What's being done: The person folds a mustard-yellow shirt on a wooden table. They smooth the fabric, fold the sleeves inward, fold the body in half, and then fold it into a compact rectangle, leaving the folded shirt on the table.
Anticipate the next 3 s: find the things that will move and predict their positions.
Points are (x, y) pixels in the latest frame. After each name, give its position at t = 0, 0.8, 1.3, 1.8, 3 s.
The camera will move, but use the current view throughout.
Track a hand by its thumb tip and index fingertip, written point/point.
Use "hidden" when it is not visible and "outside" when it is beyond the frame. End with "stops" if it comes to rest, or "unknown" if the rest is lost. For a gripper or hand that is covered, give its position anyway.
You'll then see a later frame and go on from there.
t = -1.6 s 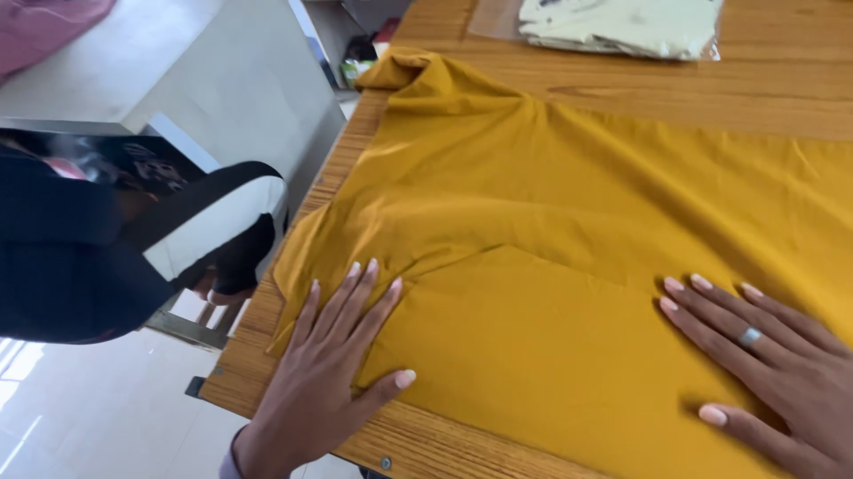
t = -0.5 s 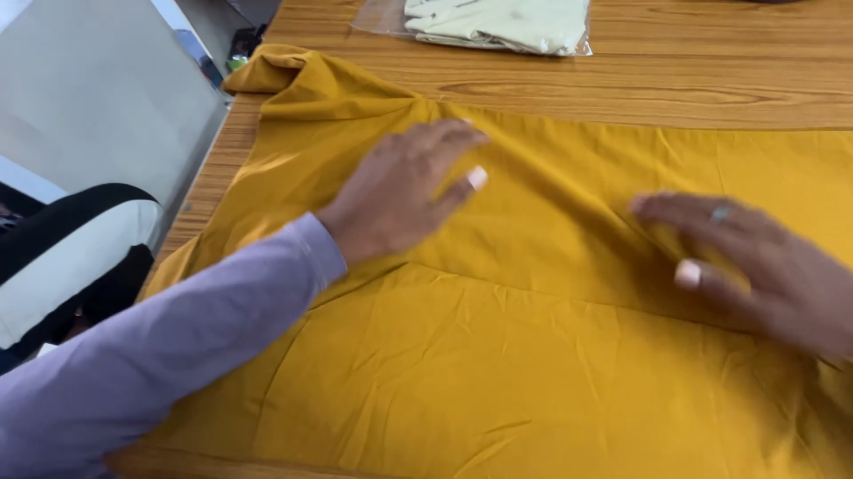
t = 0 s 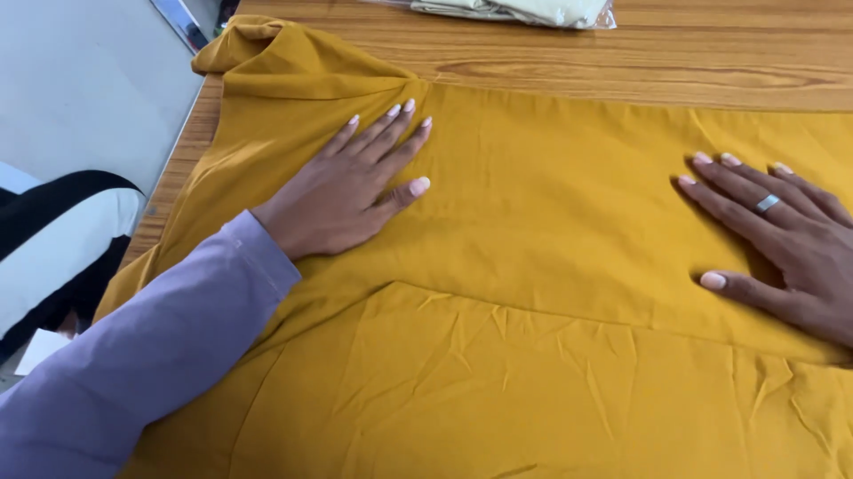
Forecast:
mustard-yellow shirt: (533, 279) (511, 306) (532, 290) (522, 292) (513, 291)
left hand: (420, 189)/(422, 124) (470, 186)/(439, 129) (483, 183)/(464, 112) (480, 187)/(468, 117) (359, 156)/(386, 102)
right hand: (701, 278)/(686, 177) outside/(472, 457) outside/(468, 392) (672, 269)/(650, 190) (778, 202)/(764, 139)

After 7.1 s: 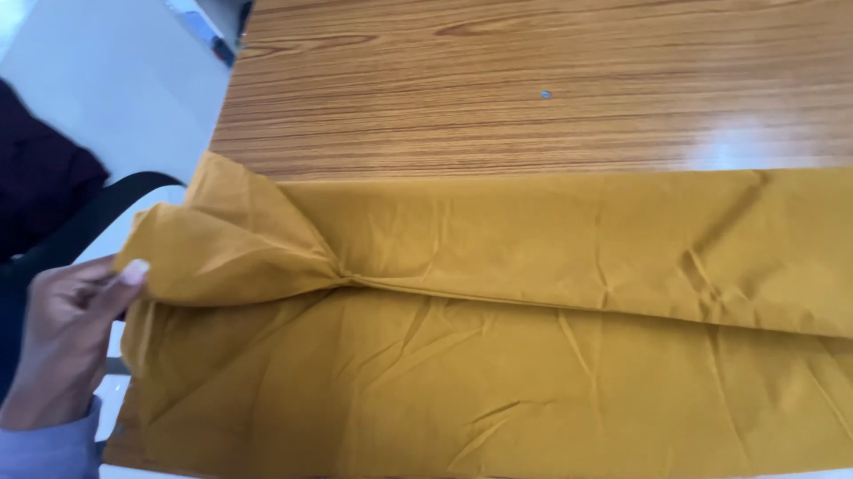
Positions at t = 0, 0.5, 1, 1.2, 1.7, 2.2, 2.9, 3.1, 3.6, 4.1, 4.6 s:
mustard-yellow shirt: (520, 319) (503, 332) (509, 294) (524, 297) (527, 296) (516, 300) (521, 291) (521, 289) (521, 286) (532, 284) (543, 286)
left hand: (128, 270)/(147, 285) (285, 309)/(280, 289) (564, 438)/(627, 393) (561, 450)/(631, 396) (561, 423)/(602, 332) (566, 415)/(592, 300) (567, 424)/(607, 306) (564, 426)/(602, 307) (564, 417)/(598, 306) (546, 363)/(588, 315) (540, 348)/(554, 259)

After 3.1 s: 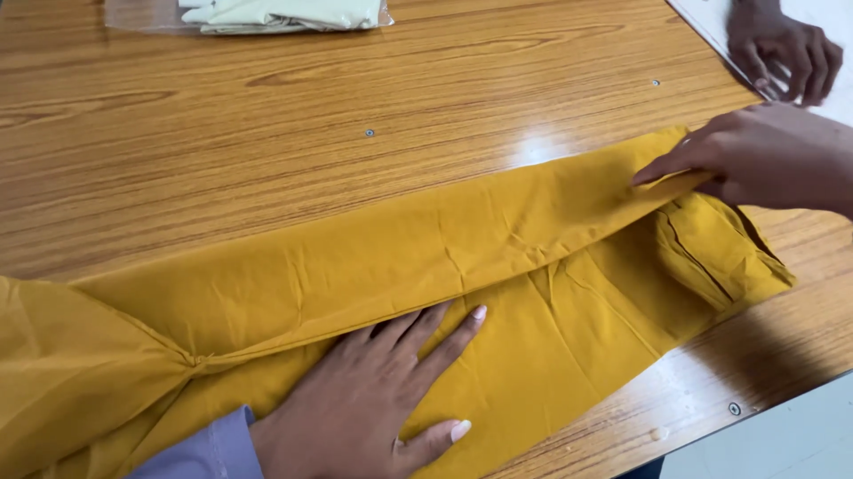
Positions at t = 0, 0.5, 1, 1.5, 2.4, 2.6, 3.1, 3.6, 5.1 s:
mustard-yellow shirt: (400, 313) (398, 311) (408, 306) (417, 305) (405, 317) (396, 320) (401, 320) (391, 340) (394, 320)
left hand: (462, 431)/(467, 312) (461, 422)/(464, 312) (434, 378)/(458, 323) (426, 366)/(418, 280) (430, 362)/(400, 268) (434, 363)/(403, 269) (432, 360)/(410, 267) (409, 380)/(394, 280) (103, 0)/(106, 14)
right hand: (705, 190)/(629, 174) (670, 168)/(653, 158) (687, 147)/(660, 141) (699, 140)/(669, 122) (485, 328)/(418, 254) (488, 328)/(420, 259) (504, 318)/(435, 259) (527, 296)/(459, 242) (520, 289)/(453, 234)

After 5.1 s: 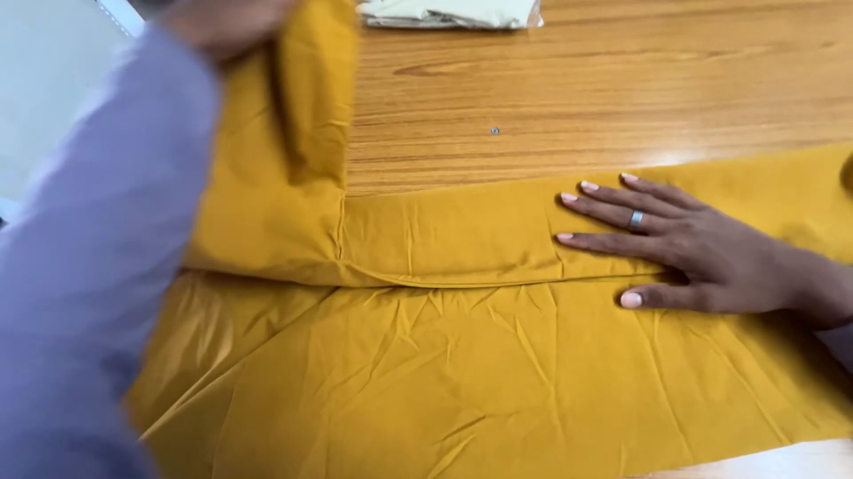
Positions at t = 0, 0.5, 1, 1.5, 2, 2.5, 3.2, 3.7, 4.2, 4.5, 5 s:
mustard-yellow shirt: (480, 306) (489, 300) (453, 324) (441, 315) (443, 323) (439, 328) (439, 332) (443, 334) (441, 336) (424, 324) (445, 304)
left hand: outside (388, 69)/(364, 25) (373, 317)/(407, 301) (355, 301)/(408, 285) (403, 355)/(369, 298) (416, 382)/(406, 322) (397, 405)/(368, 372) (359, 308)/(360, 277) (375, 311)/(375, 297) (360, 257)/(346, 218) (349, 275)/(359, 213)
right hand: (623, 305)/(561, 234) (625, 311)/(564, 236) (618, 300)/(554, 252) (574, 329)/(521, 277) (562, 326)/(511, 268) (520, 350)/(462, 295) (519, 344)/(489, 306) (520, 347)/(508, 320) (521, 351)/(509, 319) (516, 161)/(502, 121) (457, 27)/(434, 12)

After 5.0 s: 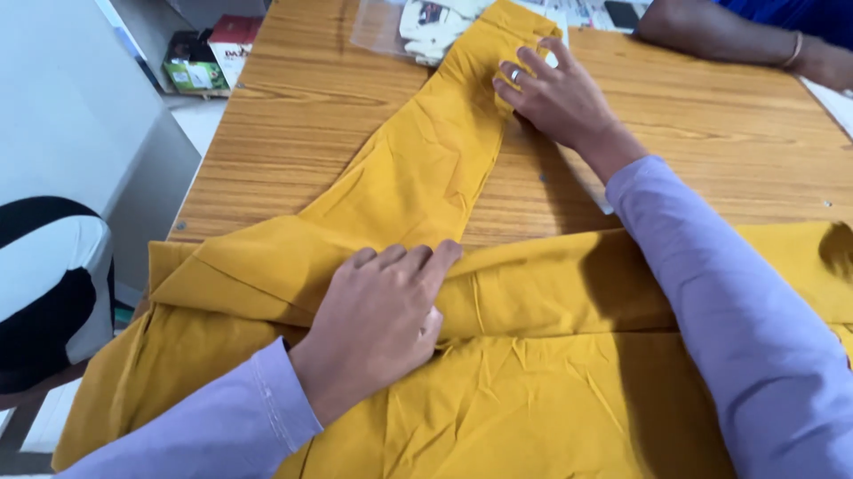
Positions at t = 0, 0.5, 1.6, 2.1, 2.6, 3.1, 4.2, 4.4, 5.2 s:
mustard-yellow shirt: (493, 346) (494, 347) (476, 307) (497, 346) (495, 354) (491, 353) (517, 364) (511, 369) (481, 391)
left hand: (427, 309)/(446, 252) (422, 311)/(443, 250) (398, 335)/(463, 292) (371, 358)/(450, 330) (379, 374)/(433, 366) (486, 352)/(479, 350) (555, 344)/(571, 262) (517, 348)/(536, 262) (325, 237)/(320, 231)
right hand: (515, 95)/(496, 78) (579, 46)/(580, 37) unknown

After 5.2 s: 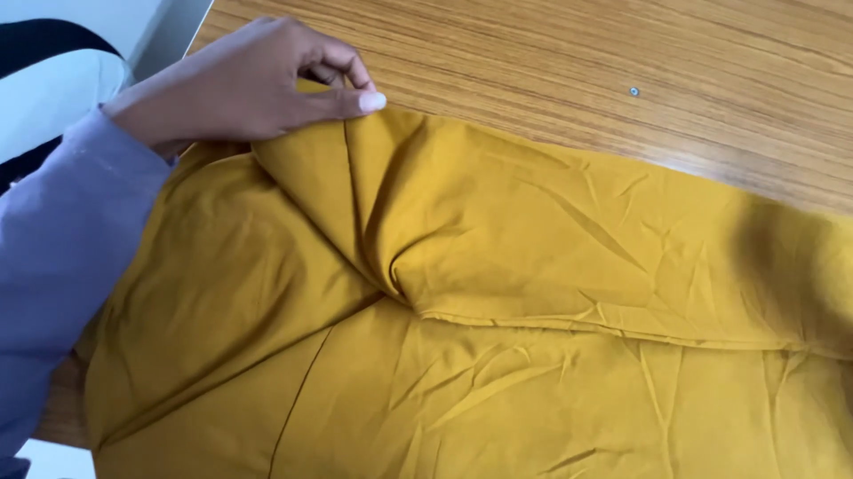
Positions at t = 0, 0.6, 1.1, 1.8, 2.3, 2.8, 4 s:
mustard-yellow shirt: (520, 319) (514, 316) (533, 343) (560, 278) (567, 275) (587, 220) (575, 233)
left hand: (370, 105)/(362, 100) (324, 80)/(304, 100) (216, 217)/(258, 169) (265, 54)/(320, 17) (519, 256)/(528, 191) (411, 180)/(424, 146) (435, 184)/(449, 170)

